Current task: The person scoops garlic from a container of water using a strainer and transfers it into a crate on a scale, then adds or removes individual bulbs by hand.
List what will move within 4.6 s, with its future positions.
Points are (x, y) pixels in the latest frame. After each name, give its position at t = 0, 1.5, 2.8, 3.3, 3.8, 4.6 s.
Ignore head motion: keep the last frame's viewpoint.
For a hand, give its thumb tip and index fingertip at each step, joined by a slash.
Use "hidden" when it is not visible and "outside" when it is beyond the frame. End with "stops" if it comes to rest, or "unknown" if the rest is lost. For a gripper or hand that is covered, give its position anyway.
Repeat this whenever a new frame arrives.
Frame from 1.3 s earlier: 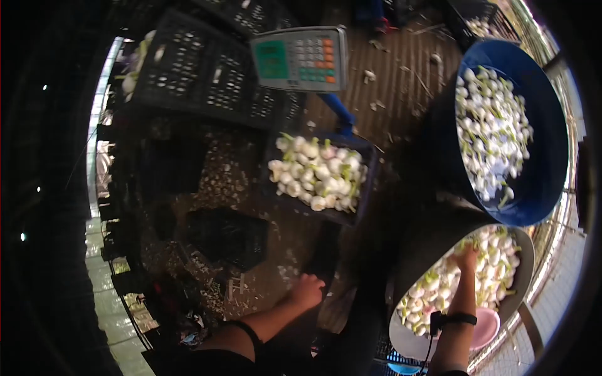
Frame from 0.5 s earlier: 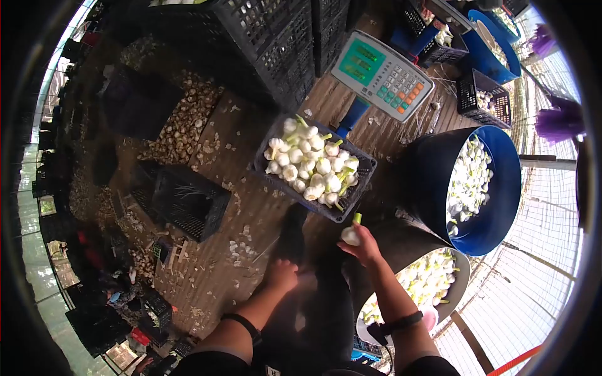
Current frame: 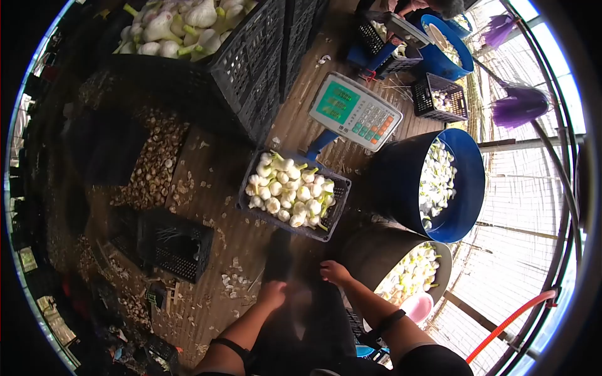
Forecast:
left hand: (280, 292)/(284, 285) (281, 338)/(277, 334) (270, 286)/(272, 284) (267, 246)/(275, 237) (282, 188)/(288, 178) (264, 200)/(265, 196)
right hand: (319, 271)/(321, 264) (328, 349)/(328, 348) (315, 206)/(323, 202) (310, 206)/(312, 192) (313, 210)/(305, 201) (300, 192)/(300, 190)

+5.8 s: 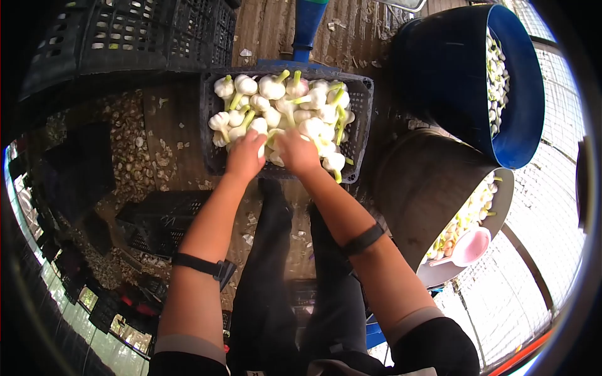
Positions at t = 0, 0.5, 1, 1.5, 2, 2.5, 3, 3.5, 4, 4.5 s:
white garlic bulb with green stem: hidden (341, 183) (405, 185) hidden hidden hidden hidden hidden hidden hidden
white garlic bulb with pale stem: hidden (277, 110) (364, 98) hidden hidden hidden hidden hidden hidden hidden
white garlic bulb with green stem: hidden hidden hidden hidden hidden (441, 212) (450, 229) (258, 130) hidden hidden
greenish-white garlic bulb with stem: hidden hidden hidden hidden hidden (429, 220) (444, 253) (306, 166) hidden hidden
left hand: (262, 157)/(265, 140) (289, 122)/(278, 101) (346, 109)/(344, 97) (456, 172)/(468, 143) (341, 252)/(348, 246) (342, 247)/(351, 242) (428, 237)/(431, 215) (265, 134)/(246, 121) (250, 242)/(246, 224) (235, 276)/(236, 261)
right hand: (287, 156)/(279, 135) (331, 189)/(343, 175) (411, 182)/(406, 169) (481, 238)/(481, 234) (433, 214)/(447, 200) (438, 211)/(440, 207) (461, 236)/(451, 220) (319, 143)/(308, 137) (332, 216)/(333, 205) (354, 260)/(354, 250)

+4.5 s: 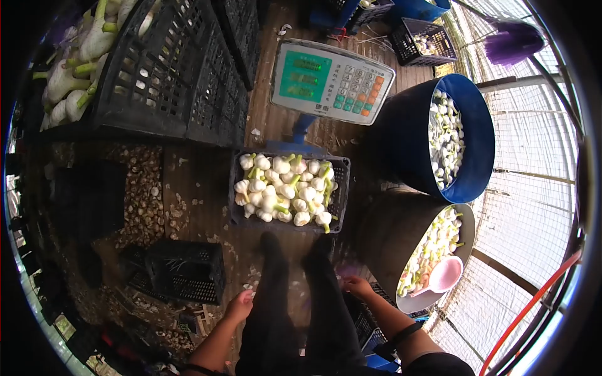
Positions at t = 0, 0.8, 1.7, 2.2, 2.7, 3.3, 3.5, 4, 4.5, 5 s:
large garlic bulb with green stem: (426, 211) (426, 211) (426, 211) (424, 212) (426, 221) (434, 253) (410, 255) (378, 242) (329, 194) (329, 194)
small garlic bulb with thin stem: hidden hidden hidden hidden hidden hidden hidden hidden (304, 218) (343, 270)
left hand: (251, 302)/(251, 291) (280, 291)/(287, 281) (299, 290)/(306, 284) (298, 291)/(304, 285) (297, 290)/(305, 285) (306, 239)/(312, 230) (325, 224)/(325, 216) (331, 199)/(331, 198) (302, 236)/(300, 237) (337, 290)/(337, 291)
right hand: (343, 285)/(342, 280) (405, 273)/(413, 264) (410, 233)/(418, 224) (427, 211)/(429, 212) (424, 226)/(434, 218) (438, 259)/(441, 245) (418, 260)/(416, 247) (381, 246)/(389, 232) (339, 230)/(346, 213) (353, 265)/(342, 256)

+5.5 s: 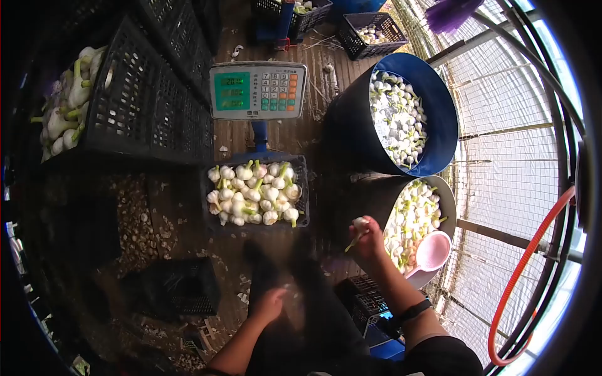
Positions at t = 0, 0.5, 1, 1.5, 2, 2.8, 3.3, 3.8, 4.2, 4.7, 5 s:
left hand: (279, 299)/(284, 290) (264, 355)/(260, 359) (237, 220)/(239, 208) (249, 202)/(235, 192) (208, 216)/(201, 206) (244, 208)/(238, 195) (221, 220)/(217, 209) (218, 226)/(221, 218) (218, 226)/(221, 218) (219, 219)/(218, 217) (237, 219)/(224, 211)
right hand: (366, 223)/(366, 216) (348, 318)/(354, 311) (269, 213)/(265, 197) (254, 177)/(251, 173) (301, 194)/(306, 181) (304, 197)/(305, 191) stops

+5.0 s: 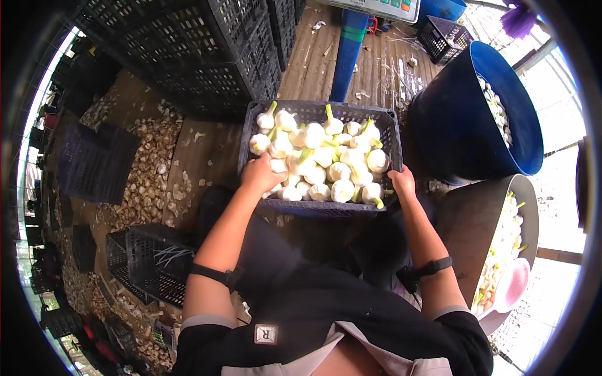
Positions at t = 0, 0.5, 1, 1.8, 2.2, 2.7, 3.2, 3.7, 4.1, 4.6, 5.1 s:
large white garlic bulb with thick stem: (312, 135) (312, 135) (312, 135) hidden hidden hidden hidden hidden (308, 123) stops
left hand: (286, 175)/(268, 160) (276, 179)/(270, 166) (301, 166)/(296, 157) (317, 138)/(323, 126) (330, 140)/(337, 143) (337, 156)/(331, 158) (333, 140)/(335, 138) (338, 150)/(338, 145) (317, 124)/(319, 125) (309, 134)/(317, 127) (314, 140)/(308, 126)
right hand: (392, 175)/(392, 167) (392, 174)/(393, 167) (392, 174)/(392, 167) (391, 173)/(392, 166) (391, 173)/(393, 166) (392, 174)/(394, 165) (392, 173)/(394, 166) (393, 173)/(396, 166) (393, 173)/(396, 166) (392, 173)/(395, 166) (382, 156)/(380, 140)

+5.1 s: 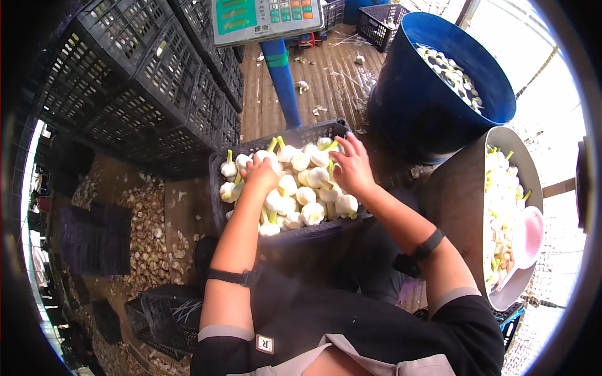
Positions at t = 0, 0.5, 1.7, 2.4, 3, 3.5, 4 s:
large white garlic bulb with thick stem: (266, 159) (269, 153) (266, 161) (266, 161) (268, 159) (214, 170) (211, 188)
left hand: (275, 173)/(266, 161) (281, 155)/(277, 153) (266, 169)/(274, 158) (269, 181)/(267, 164) (267, 153)/(263, 147) (201, 177)/(201, 172) (199, 195)/(197, 191)
right hand: (339, 167)/(332, 153) (300, 167)/(298, 157) (323, 151)/(321, 145) (324, 185)/(320, 185) (303, 150)/(298, 146) (270, 166)/(272, 165) (271, 165)/(271, 163)

